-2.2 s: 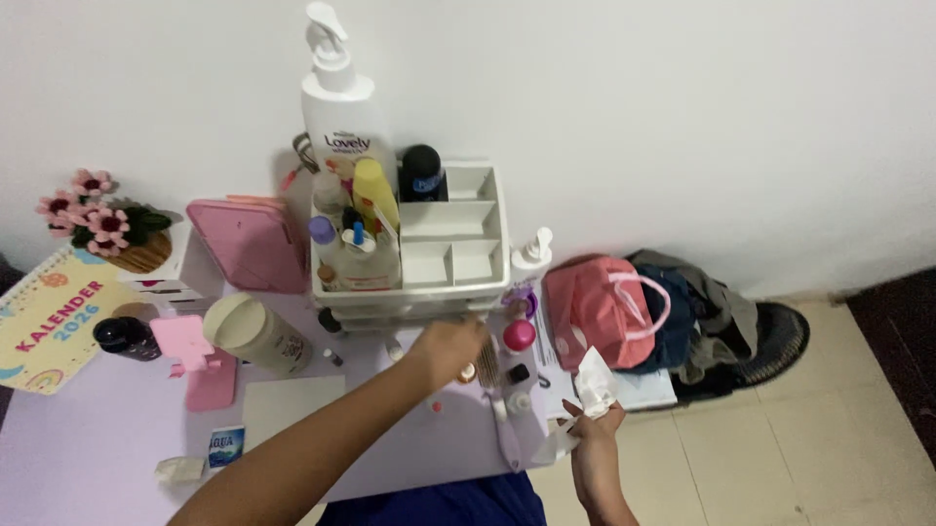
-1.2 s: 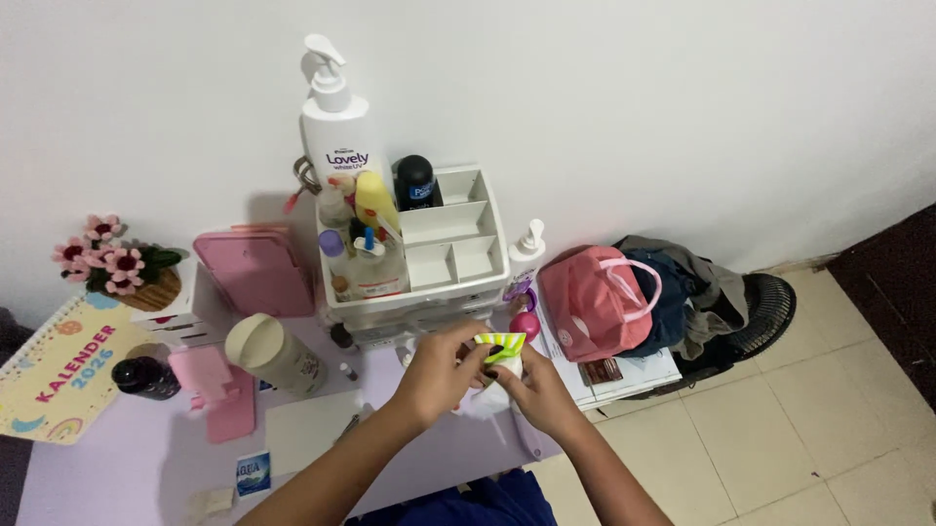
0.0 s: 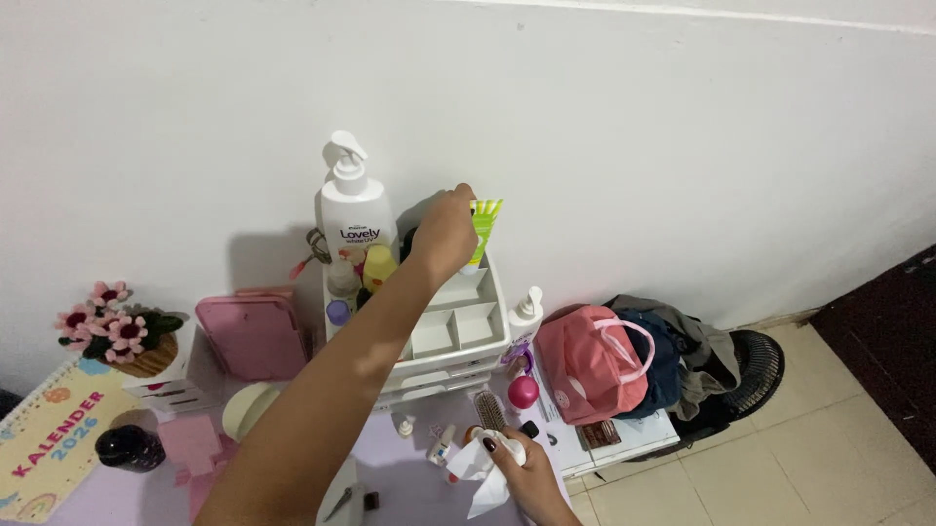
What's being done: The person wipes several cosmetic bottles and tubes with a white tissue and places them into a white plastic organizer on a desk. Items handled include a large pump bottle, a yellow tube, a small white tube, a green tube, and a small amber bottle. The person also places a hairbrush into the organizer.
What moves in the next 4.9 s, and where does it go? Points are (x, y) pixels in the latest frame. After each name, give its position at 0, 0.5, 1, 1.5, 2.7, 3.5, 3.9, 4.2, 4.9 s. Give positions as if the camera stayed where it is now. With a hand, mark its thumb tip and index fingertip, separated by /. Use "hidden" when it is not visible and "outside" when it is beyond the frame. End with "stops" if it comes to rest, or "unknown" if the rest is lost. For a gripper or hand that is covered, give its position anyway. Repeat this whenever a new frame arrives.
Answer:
white tissue: (486, 470) (485, 470) (494, 473) (528, 469) (495, 286) (489, 265) (504, 254) (451, 295) (468, 299)
green tube: (481, 232) (483, 243) (490, 225) (473, 237) (473, 237) (466, 235) (480, 225) (432, 271) (429, 270)
left hand: (453, 228)/(472, 209) (466, 229)/(471, 220) (473, 239)/(470, 213) (525, 386)/(531, 372) outside outside/(411, 520) outside/(413, 519) outside/(416, 517) outside/(415, 505)
right hand: (488, 443)/(477, 444) (492, 443)/(481, 446) (503, 444)/(499, 455) (567, 434)/(539, 446) (497, 229)/(503, 209) (480, 224)/(479, 207) (517, 204)/(517, 204) (460, 248)/(457, 247) (491, 268)/(491, 253)

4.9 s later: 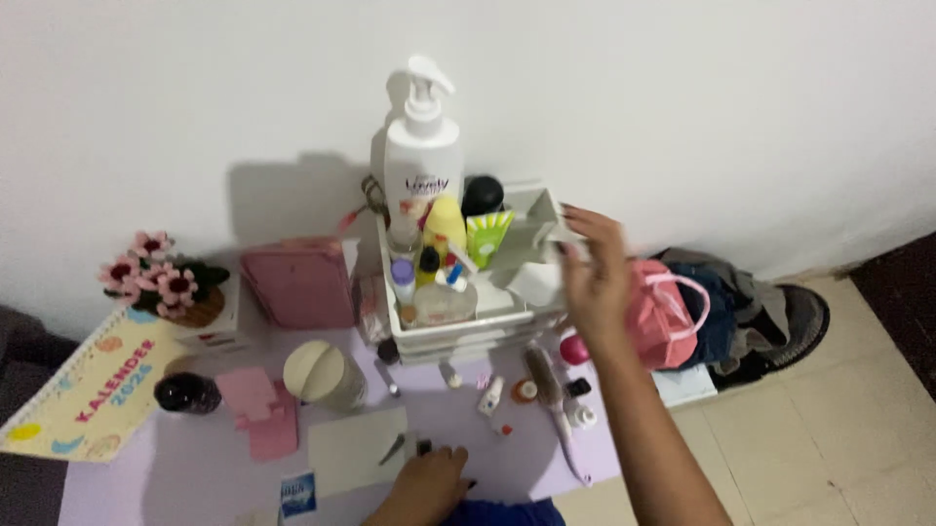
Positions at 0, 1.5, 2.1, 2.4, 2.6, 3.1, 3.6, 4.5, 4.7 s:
white tissue: (538, 278) (611, 347) (589, 410) (577, 447) (571, 445) (569, 417) (577, 415) (583, 416) (587, 416)
pink-capped roll-on deodorant: (573, 351) (593, 361) (606, 394) (608, 415) (612, 409) (560, 185) hidden hidden hidden
left hand: (468, 487)/(457, 466) (586, 375)/(599, 344) (610, 402)/(623, 367) (617, 418)/(631, 383) (630, 415)/(644, 375) (549, 200)/(545, 169) (527, 199)/(536, 175) (511, 205)/(522, 202) (519, 191)/(529, 194)
right hand: (566, 244)/(567, 228) (631, 374)/(623, 349) (604, 363)/(592, 397) (611, 375)/(568, 428) (595, 377)/(567, 426) (586, 374)/(558, 413) (596, 375)/(574, 405) (604, 375)/(576, 409) (608, 376)/(580, 412)

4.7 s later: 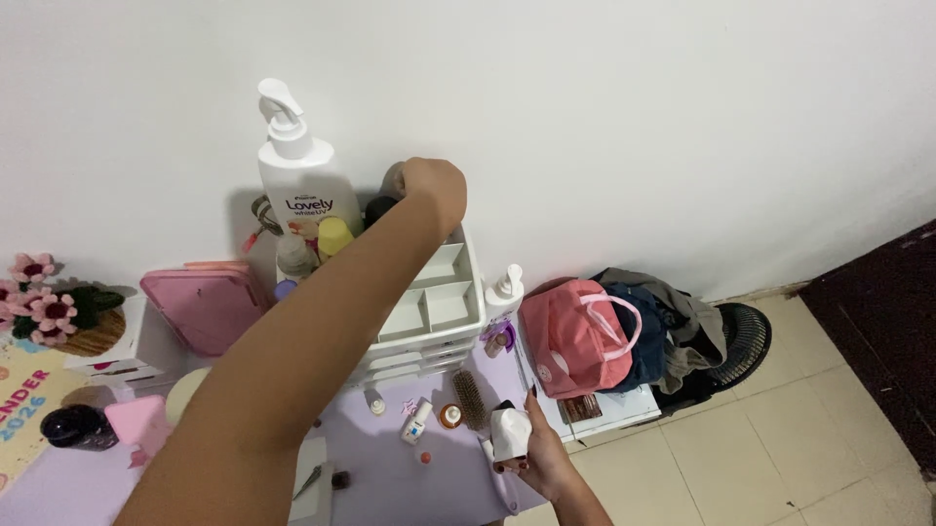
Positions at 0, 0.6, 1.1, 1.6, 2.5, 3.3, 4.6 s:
white tissue: (509, 434) (513, 435) (516, 436) (518, 436) (521, 436) (550, 407) (473, 411)
black roll-on deodorant: (379, 210) (389, 220) (396, 227) hidden hidden (379, 213) (379, 213)
small white bottle with blue label: (417, 424) (417, 424) (417, 424) (417, 424) (417, 424) hidden (453, 395)
left hand: (428, 205)/(441, 207) (416, 207)/(417, 194) (398, 215)/(393, 206) (406, 227)/(396, 209) (401, 208)/(398, 208) (449, 430)/(452, 421) (454, 392)/(462, 380)
right hand: (531, 391)/(502, 431) (538, 396)/(501, 434) (542, 396)/(507, 436) (539, 396)/(514, 437) (545, 397)/(510, 435) (563, 402)/(562, 396) (473, 423)/(466, 417)

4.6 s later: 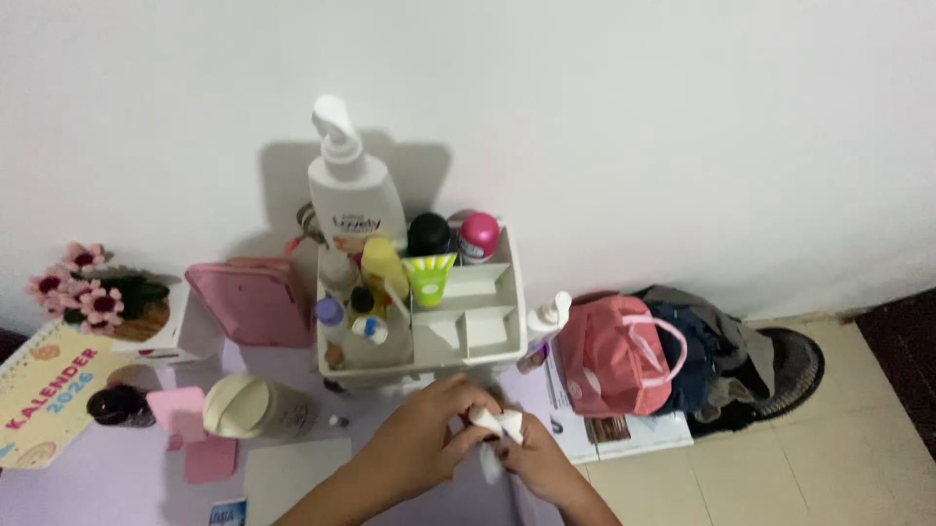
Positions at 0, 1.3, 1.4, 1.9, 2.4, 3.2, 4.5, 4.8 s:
white tissue: (499, 435) (528, 421) (527, 426) (528, 424) (533, 426) (546, 436) (545, 483) (558, 463)
left hand: (485, 428)/(495, 416) (428, 251)/(440, 257) (437, 248)/(445, 250) (439, 248)/(454, 251) (442, 250)/(460, 247) (439, 230)/(453, 235) (453, 236)/(471, 237) (458, 235)/(466, 225)
right hand: (497, 448)/(491, 441) (512, 442)/(511, 442) (511, 442)/(511, 443) (519, 426)/(514, 444) (518, 419)/(516, 445) (552, 433)/(530, 455) (582, 442)/(532, 481) (587, 438)/(546, 450)

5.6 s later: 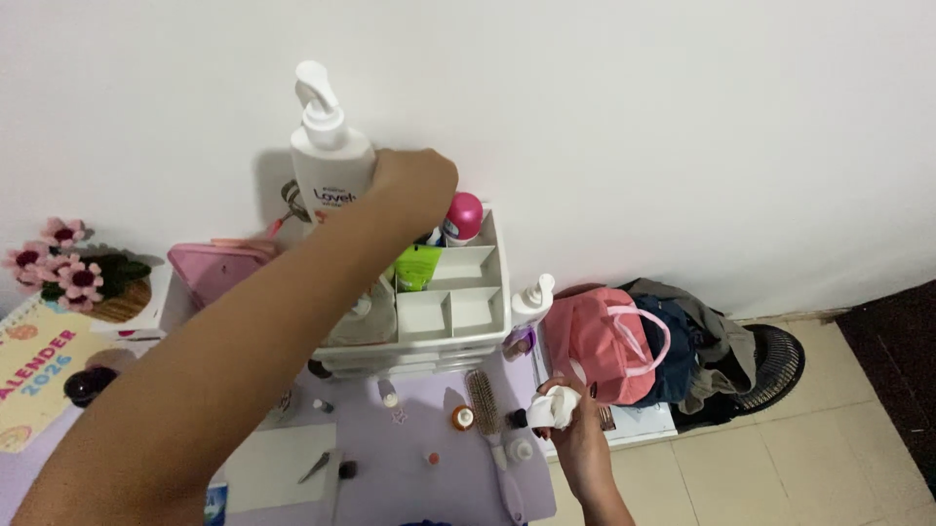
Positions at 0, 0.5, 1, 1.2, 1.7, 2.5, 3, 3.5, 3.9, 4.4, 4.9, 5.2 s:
white tissue: (553, 408) (550, 397) (548, 398) (548, 400) (550, 404) (548, 408) (546, 396) (549, 407) (547, 399) (527, 413) (514, 414) (495, 404)
black roll-on deodorant: (420, 238) (427, 238) (422, 238) (427, 239) hidden hidden hidden hidden (411, 207) stops
small white and yellow tube: (388, 393) (388, 393) (388, 393) (388, 393) (388, 393) (388, 393) (388, 393) (388, 393) (388, 393) (412, 403) (442, 415) (464, 423)
left hand: (423, 194)/(432, 196) (432, 213)/(434, 216) (439, 215)/(436, 221) (438, 216)/(436, 227) (442, 228)/(442, 223) (440, 201)/(450, 210) (438, 202)/(442, 207) (455, 202)/(460, 200) (488, 231)/(506, 214) (424, 416)/(430, 408) (392, 405)/(405, 394) (449, 426)/(455, 410)
right hand: (593, 386)/(546, 391) (589, 371)/(544, 382) (589, 373)/(541, 386) (586, 373)/(537, 393) (583, 371)/(543, 393) (587, 381)/(541, 394) (589, 385)/(543, 392) (588, 385)/(541, 399) (565, 393)/(552, 383) (543, 410)/(534, 403) (534, 417)/(526, 407) (493, 411)/(486, 390)

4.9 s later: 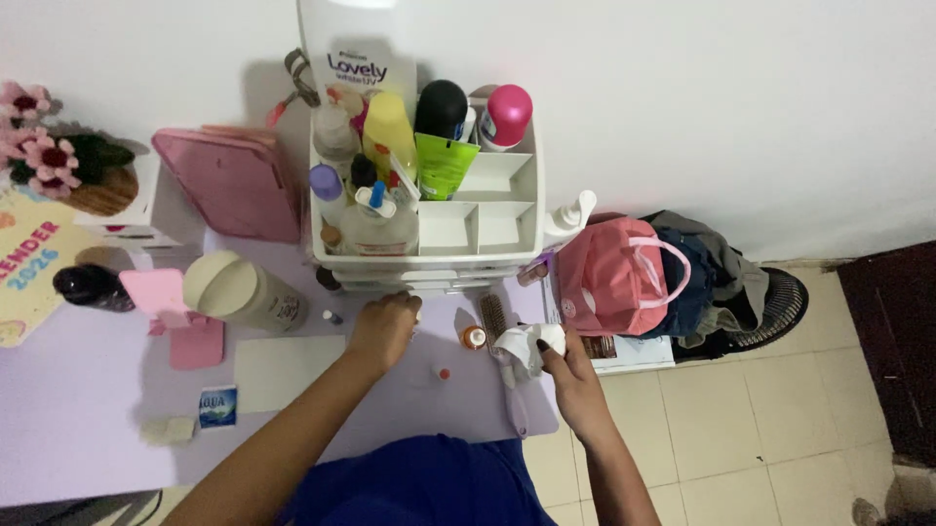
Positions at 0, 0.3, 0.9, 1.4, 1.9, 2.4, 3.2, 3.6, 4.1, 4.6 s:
white tissue: (526, 346) (510, 335) (496, 346) (487, 369) (499, 399) (503, 367) (522, 373) (527, 373) (559, 362) (516, 371)
small white and yellow tube: (456, 342) (478, 351) (482, 358) (470, 360) (482, 392) hidden hidden (514, 143) stops
left hand: (400, 328)/(414, 318) (463, 353)/(470, 338) (472, 355)/(470, 347) (475, 365)/(469, 362) (493, 380)/(484, 365) (515, 113)/(535, 130) (507, 112)/(523, 120) (515, 91)/(526, 101) (517, 335)/(506, 326) (440, 391)/(450, 364)
right hand: (547, 351)/(539, 341) (509, 342)/(502, 321) (519, 345)/(491, 326) (469, 379)/(471, 363) (491, 377)/(476, 362) (508, 349)/(502, 339) (528, 358)/(521, 345) (533, 354)/(525, 351) (569, 344)/(548, 339) (525, 345)/(510, 348)

